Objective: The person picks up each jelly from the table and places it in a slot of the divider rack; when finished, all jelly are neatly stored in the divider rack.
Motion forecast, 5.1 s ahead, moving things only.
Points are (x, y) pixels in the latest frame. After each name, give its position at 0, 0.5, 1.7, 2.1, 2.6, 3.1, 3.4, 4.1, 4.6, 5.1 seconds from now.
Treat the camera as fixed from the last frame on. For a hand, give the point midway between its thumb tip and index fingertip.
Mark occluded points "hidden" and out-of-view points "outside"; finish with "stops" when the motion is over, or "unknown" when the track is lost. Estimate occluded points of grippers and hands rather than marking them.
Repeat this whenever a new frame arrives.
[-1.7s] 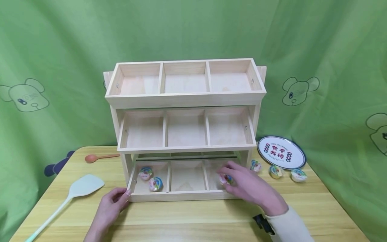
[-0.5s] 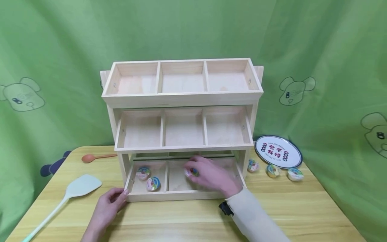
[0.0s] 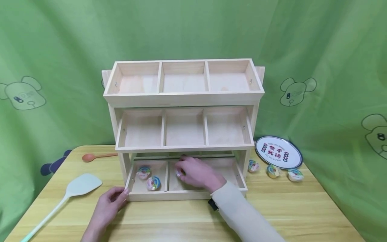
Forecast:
right hand: (188, 174) (184, 174) (184, 174) (182, 171) (194, 172) (207, 174) (215, 176) (238, 180) (254, 178) (264, 174)

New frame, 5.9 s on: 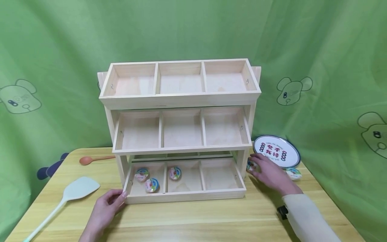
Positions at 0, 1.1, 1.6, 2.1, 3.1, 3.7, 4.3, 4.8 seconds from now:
pink jelly cup with colorful lid: (251, 166) (254, 168) (258, 174) (260, 180) (251, 189) (232, 185) (216, 183) (208, 182)
right hand: (258, 164) (260, 168) (263, 174) (265, 180) (255, 188) (237, 186) (221, 184) (212, 181)

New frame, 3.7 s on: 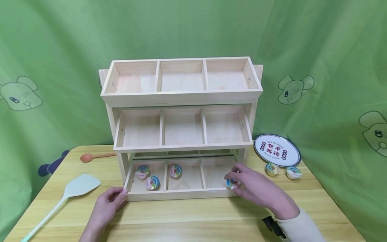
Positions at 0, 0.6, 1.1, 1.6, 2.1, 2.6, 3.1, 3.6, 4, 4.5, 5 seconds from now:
pink jelly cup with colorful lid: (233, 184) (217, 181) (208, 180) (201, 178) (192, 179) (188, 180) stops
right hand: (238, 184) (222, 182) (212, 179) (205, 178) (197, 178) (193, 179) (193, 180) (195, 178) (203, 177) (211, 176) (225, 179)

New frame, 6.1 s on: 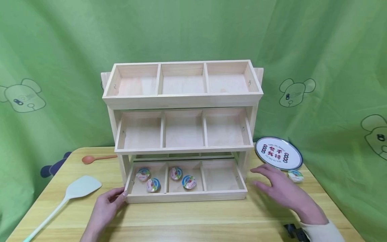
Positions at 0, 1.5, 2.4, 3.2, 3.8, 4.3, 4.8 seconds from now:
yellow jelly cup with colorful lid: hidden (273, 173) (272, 178) (268, 179) (257, 179) (243, 179) (236, 176)
right hand: (259, 174) (277, 172) (276, 179) (268, 179) (257, 180) (246, 180) (238, 178)

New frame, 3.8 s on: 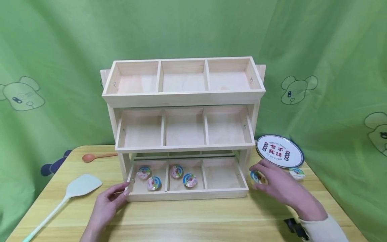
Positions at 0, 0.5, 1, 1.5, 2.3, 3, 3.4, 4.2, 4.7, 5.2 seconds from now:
yellow jelly cup with colorful lid: (258, 177) (245, 177) (237, 174) (227, 174) (217, 173) (212, 171) stops
right hand: (259, 178) (247, 178) (240, 177) (231, 175) (221, 173) (216, 171) (215, 170) (216, 169) (223, 169) (232, 173)

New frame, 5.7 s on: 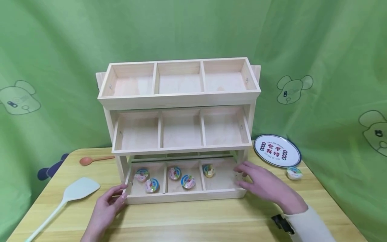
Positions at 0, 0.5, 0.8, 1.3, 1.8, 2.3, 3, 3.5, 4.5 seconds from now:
pale jelly cup with colorful lid: (294, 173) (294, 173) (294, 173) (294, 173) (294, 173) (294, 173) (291, 173) (292, 173) (287, 180)
right hand: (243, 175) (258, 174) (265, 175) (280, 176) (289, 173) (294, 171) (296, 171) (296, 173) (290, 179)

